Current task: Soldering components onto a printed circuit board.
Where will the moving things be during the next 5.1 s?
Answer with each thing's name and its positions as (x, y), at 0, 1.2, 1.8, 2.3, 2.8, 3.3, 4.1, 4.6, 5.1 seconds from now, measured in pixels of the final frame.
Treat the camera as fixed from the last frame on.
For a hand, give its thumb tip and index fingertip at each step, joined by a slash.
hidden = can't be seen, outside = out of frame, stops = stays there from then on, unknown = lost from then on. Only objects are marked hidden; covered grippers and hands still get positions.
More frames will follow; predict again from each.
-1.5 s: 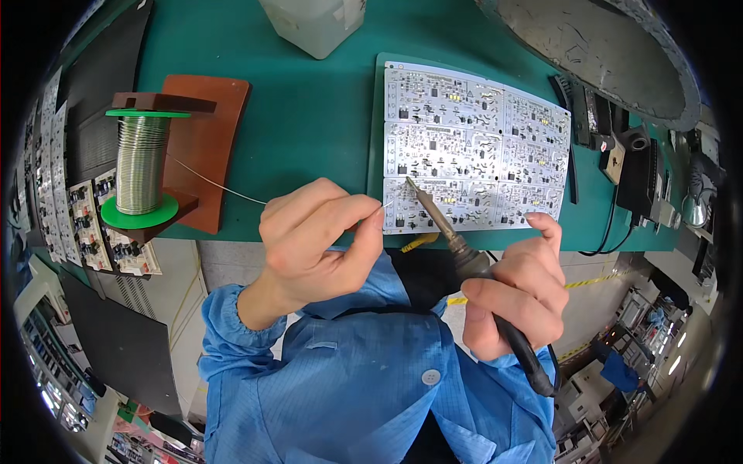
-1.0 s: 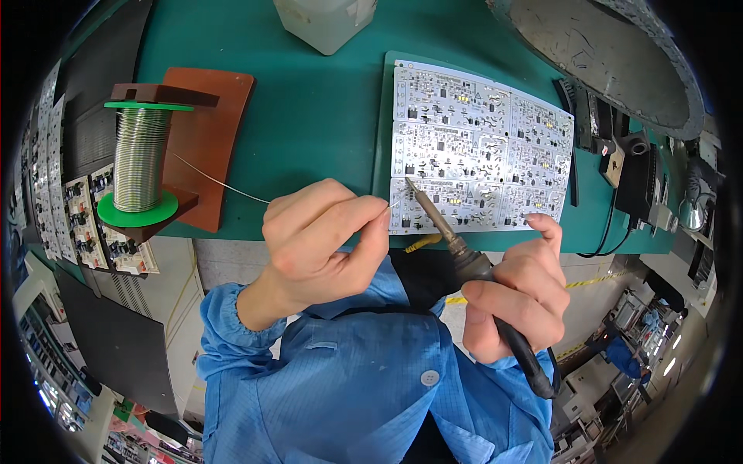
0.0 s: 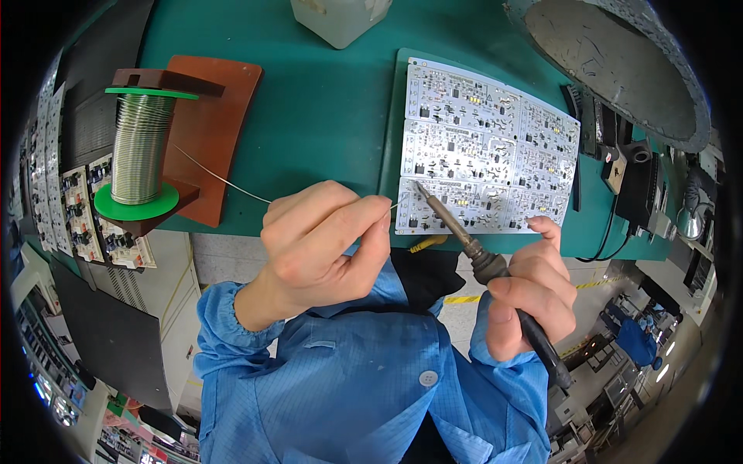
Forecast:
soldering iron with black handle: (492, 275) (516, 268) (598, 198) (578, 210) (544, 272) (539, 270) (559, 238) (553, 221) (560, 223)
silver solder wire: (262, 201) (260, 195) (252, 189) (269, 194) (311, 194) (320, 192) (308, 155) (319, 141) (285, 170)
white printed circuit board panel: (495, 152) (495, 152) (495, 152) (482, 164) (502, 177) (494, 174) stops
left hand: (374, 210)/(384, 205) (371, 201)/(376, 193) (357, 174)/(358, 170) (387, 186)/(381, 182) (430, 222)/(446, 221) (435, 222)/(450, 220) (442, 173)/(456, 173) (449, 159)/(464, 154) (421, 170)/(434, 165)
right hand: (489, 299)/(492, 284) (512, 300)/(519, 281) (594, 200)/(609, 181) (547, 212)/(582, 197) (549, 296)/(543, 276) (541, 289)/(540, 273) (566, 262)/(560, 241) (556, 241)/(554, 221) (567, 243)/(563, 220)

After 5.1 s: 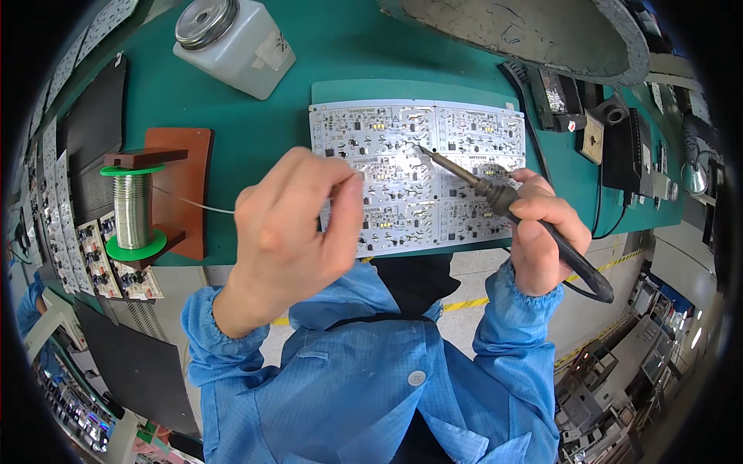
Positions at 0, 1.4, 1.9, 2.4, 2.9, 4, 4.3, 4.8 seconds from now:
soldering iron with black handle: (511, 209) (492, 232) (494, 230) (472, 237) (428, 242) (427, 246) (427, 246) (447, 234)
silver solder wire: (229, 211) (223, 218) (224, 217) (220, 212) (219, 208) (218, 210) (220, 211) (208, 206)
left hand: (346, 188)/(351, 182) (319, 194)/(315, 194) (324, 189)/(319, 190) (319, 189)/(316, 185) (322, 187)/(322, 181) (316, 195)/(313, 191) (318, 193)/(316, 189) (314, 181)/(312, 176)
right hand: (521, 229)/(516, 205) (497, 254)/(496, 226) (494, 250)/(493, 228) (468, 264)/(473, 240) (412, 266)/(418, 244) (427, 258)/(415, 250) (427, 260)/(416, 249) (441, 259)/(445, 233)

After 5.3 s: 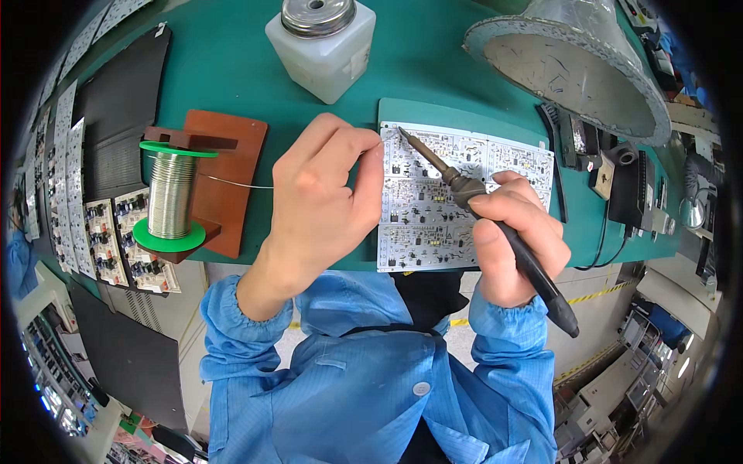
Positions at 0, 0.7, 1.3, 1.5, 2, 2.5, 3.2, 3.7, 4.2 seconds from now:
soldering iron with black handle: (483, 211) (481, 215) (478, 214) (495, 217) (501, 239) (471, 221) (483, 222) (574, 239) (570, 222)
silver solder wire: (266, 188) (260, 191) (261, 192) (259, 196) (255, 187) (259, 184) (252, 187) (242, 198) (253, 215)
left hand: (370, 153)/(372, 149) (363, 155)/(370, 154) (369, 158)/(373, 153) (365, 161)/(367, 158) (366, 162)/(366, 160) (368, 158)/(368, 156) (355, 163)/(360, 160) (349, 185)/(353, 187) (352, 199)/(355, 192)
right hand: (474, 226)/(478, 202) (473, 232)/(477, 206) (468, 229)/(473, 205) (487, 235)/(493, 212) (491, 255)/(498, 232) (458, 234)/(465, 208) (469, 233)/(476, 208) (576, 248)/(580, 223) (557, 221)/(573, 200)

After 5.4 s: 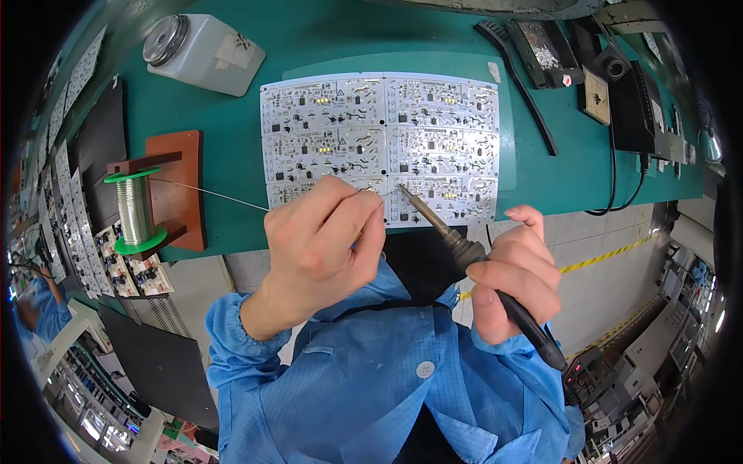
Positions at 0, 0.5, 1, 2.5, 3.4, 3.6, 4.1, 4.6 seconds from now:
soldering iron with black handle: (478, 266) (476, 265) (494, 261) (482, 259) (505, 224) (497, 218) (489, 215) (506, 210)
silver solder wire: (260, 208) (267, 205) (259, 200) (259, 197) (244, 160) (251, 154) (248, 153) (244, 151)
left hand: (368, 209)/(374, 204) (375, 206)/(383, 199) (372, 201)/(379, 199) (370, 198)/(380, 192) (376, 152)/(383, 146) (379, 153)/(385, 147) unknown
right hand: (473, 285)/(473, 269) (472, 278)/(471, 265) (489, 274)/(490, 262) (476, 275)/(477, 259) (497, 243)/(499, 226) (487, 237)/(487, 217) (482, 235)/(477, 215) (498, 232)/(498, 212)

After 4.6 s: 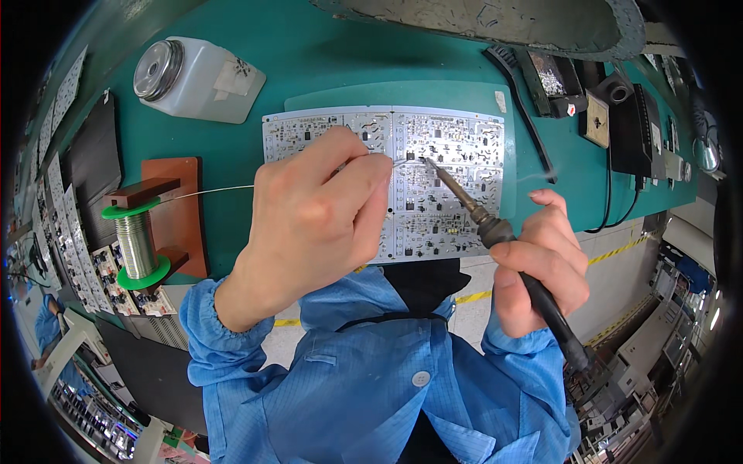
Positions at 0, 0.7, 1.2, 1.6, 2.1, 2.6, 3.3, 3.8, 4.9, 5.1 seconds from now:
soldering iron with black handle: (506, 248) (515, 226) (516, 225) (556, 215) (576, 168) (510, 211) (495, 208) (494, 207) (567, 168) (565, 169)
silver solder wire: (247, 187) (267, 180) (254, 190) (194, 203) (246, 140) (234, 185) (254, 171) (257, 169) (251, 137) (252, 137)
left hand: (369, 178)/(381, 171) (384, 175)/(396, 168) (374, 177)/(387, 170) (279, 175)/(299, 151) (246, 165)/(253, 150) (359, 152)/(371, 143) (370, 141)/(383, 136) (381, 143)/(384, 145) (245, 165)/(254, 149) (247, 164)/(254, 152)
right hand: (497, 268)/(499, 251) (509, 241)/(511, 221) (510, 236)/(510, 220) (555, 234)/(554, 209) (560, 159)/(572, 136) (493, 226)/(504, 200) (480, 217)/(485, 194) (481, 215)/(485, 193) (550, 160)/(564, 134) (548, 160)/(563, 135)

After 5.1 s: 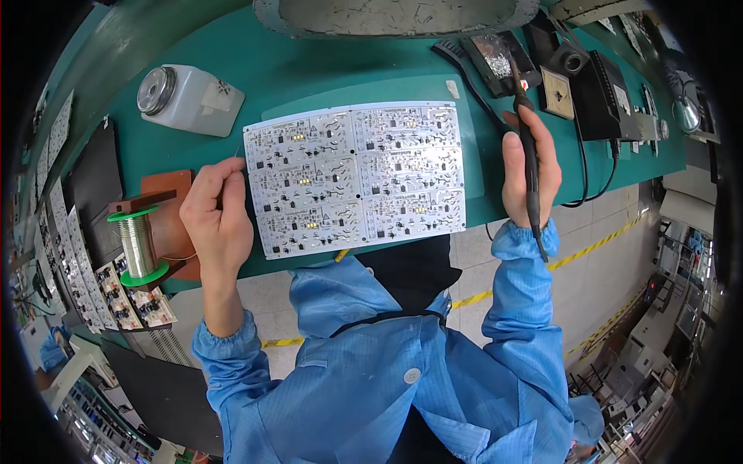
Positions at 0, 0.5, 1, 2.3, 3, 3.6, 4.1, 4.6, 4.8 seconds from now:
soldering iron with black handle: (528, 143) (532, 172) (543, 191) (521, 237) (515, 277) (514, 278) (535, 231) (521, 202) (522, 200)
silver solder wire: (237, 151) (224, 150) (221, 227) (285, 212) (286, 237) (283, 241) (267, 197) (269, 173) (269, 171)
left hand: (234, 175)/(240, 164) (220, 173)/(216, 150) (331, 197)/(334, 192) (414, 209)/(420, 207) (401, 246)/(408, 246) (399, 249)/(410, 243) (387, 195)/(401, 189) (399, 161)/(413, 156) (399, 161)/(413, 156)
right hand: (509, 137)/(521, 111) (519, 177)/(528, 147) (545, 212)/(543, 167) (537, 233)/(519, 226) (519, 289)/(517, 270) (514, 290)/(511, 271) (552, 248)/(538, 226) (526, 200)/(520, 185) (526, 196)/(522, 181)

